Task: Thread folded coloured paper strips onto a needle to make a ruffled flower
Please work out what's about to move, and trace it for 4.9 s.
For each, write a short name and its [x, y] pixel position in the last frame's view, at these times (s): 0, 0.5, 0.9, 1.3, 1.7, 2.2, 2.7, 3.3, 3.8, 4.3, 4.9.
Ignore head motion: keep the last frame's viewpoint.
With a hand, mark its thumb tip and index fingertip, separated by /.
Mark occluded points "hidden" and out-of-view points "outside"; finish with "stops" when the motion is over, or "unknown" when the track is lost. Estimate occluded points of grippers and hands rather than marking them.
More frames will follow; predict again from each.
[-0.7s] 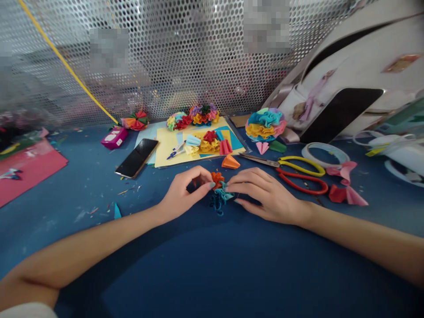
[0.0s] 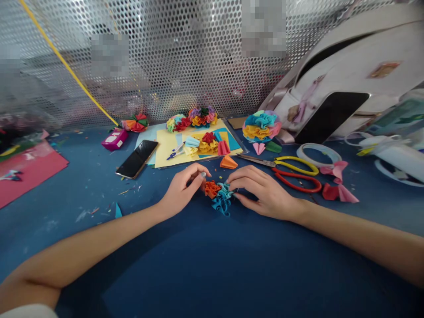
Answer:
blue and orange folded paper bunch: [219, 195] [219, 196] [219, 195] [222, 195] [224, 195] [221, 190] [221, 190] [221, 192] [221, 193] [222, 192] [230, 205]
left hand: [205, 173]/[209, 178] [207, 175]/[208, 187] [204, 172]/[208, 174] [219, 206]/[222, 179] [219, 203]/[221, 182] [214, 194]/[205, 181] [211, 193]/[212, 181] [212, 191]/[214, 189] [210, 191]/[212, 191] [213, 190]/[214, 192] [222, 196]/[223, 197]
right hand: [235, 192]/[231, 192] [236, 191]/[229, 192] [236, 190]/[229, 191] [237, 185]/[231, 185] [236, 186]/[231, 185] [236, 188]/[232, 188] [235, 190]/[232, 191] [235, 196]/[232, 195] [238, 194]/[219, 195] [233, 193]/[227, 187] [257, 187]/[251, 197]

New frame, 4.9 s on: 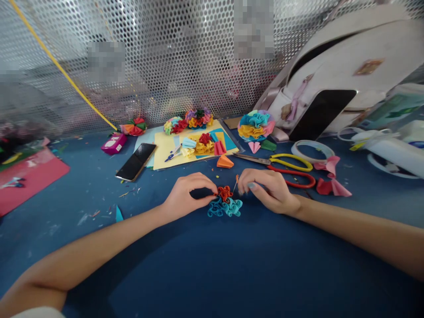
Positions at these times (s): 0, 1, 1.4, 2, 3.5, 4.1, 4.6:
blue and orange folded paper bunch: [225, 202] [206, 206] [202, 209] [208, 203] [213, 205] stops
left hand: [217, 194]/[218, 196] [195, 192]/[207, 189] [193, 192]/[205, 186] [205, 198]/[203, 193] [207, 201]/[211, 200] [205, 196]/[211, 196] [204, 195]/[209, 191]
right hand: [249, 184]/[245, 194] [217, 203]/[211, 194] [205, 199]/[210, 194] [211, 192]/[213, 191] [212, 193]/[219, 196] [214, 193]/[218, 191] [216, 192]/[215, 192]

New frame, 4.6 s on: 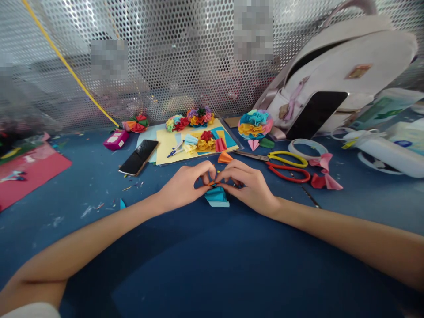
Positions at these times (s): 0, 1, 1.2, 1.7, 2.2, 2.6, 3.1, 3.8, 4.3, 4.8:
blue and orange folded paper bunch: [217, 194] [216, 198] [217, 197] [219, 198] [222, 201] [219, 203] [218, 196] stops
left hand: [207, 186]/[213, 182] [211, 186]/[214, 184] [211, 184]/[214, 184] [209, 188]/[212, 184] [210, 192]/[213, 186] [206, 190]/[215, 182] [208, 187]/[212, 181] [215, 180]/[216, 181] [213, 181]/[216, 183] [211, 182]/[216, 185]

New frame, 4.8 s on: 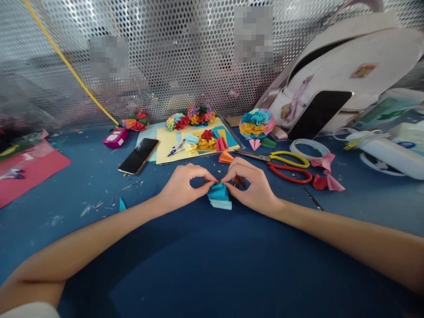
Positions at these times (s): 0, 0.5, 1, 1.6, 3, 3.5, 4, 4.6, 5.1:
left hand: [212, 182]/[217, 186] [215, 183]/[216, 188] [215, 184]/[217, 188] [215, 184]/[218, 189] [214, 184]/[216, 188] [214, 183]/[216, 187] [214, 184]/[216, 189] [215, 191]/[214, 191] [217, 184]/[218, 188]
right hand: [223, 181]/[225, 185] [223, 183]/[225, 186] [222, 182]/[224, 184] [225, 181]/[224, 184] [223, 181]/[220, 183] [223, 181]/[221, 182] [223, 181]/[221, 180] [218, 185]/[220, 188] [239, 175]/[238, 178]

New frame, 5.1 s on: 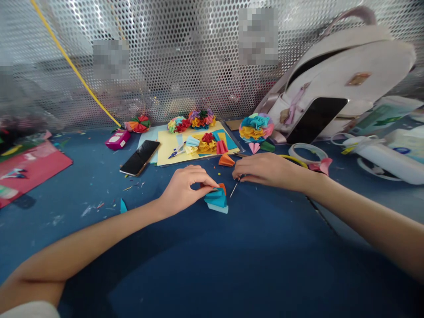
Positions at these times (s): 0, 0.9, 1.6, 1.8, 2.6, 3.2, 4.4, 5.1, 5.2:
thin metal needle: [235, 188] [228, 181] [219, 184] [213, 185] hidden hidden [218, 186] hidden hidden
right hand: [239, 178]/[239, 180] [241, 177]/[237, 180] [231, 181]/[226, 187] [229, 181]/[228, 186] [230, 176]/[226, 178] [228, 178]/[227, 182] [226, 180]/[226, 184] [225, 182]/[224, 188] [225, 182]/[224, 188]

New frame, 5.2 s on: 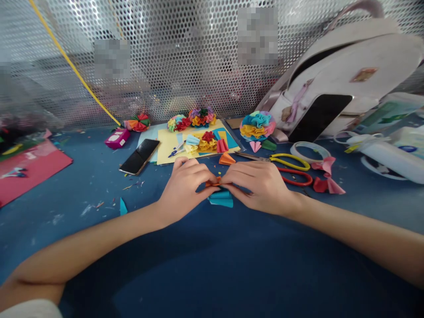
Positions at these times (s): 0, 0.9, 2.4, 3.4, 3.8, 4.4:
blue and orange folded paper bunch: [220, 193] [223, 202] [220, 199] [221, 202] [220, 205] [220, 187]
left hand: [220, 186]/[214, 187] [220, 188]/[218, 194] [214, 186]/[214, 190] [212, 188]/[216, 193] [211, 190]/[217, 194] [206, 184]/[208, 185]
right hand: [225, 182]/[224, 187] [228, 183]/[227, 190] [224, 183]/[228, 189] [222, 188]/[226, 194] [224, 185]/[229, 190] [241, 180]/[242, 186]

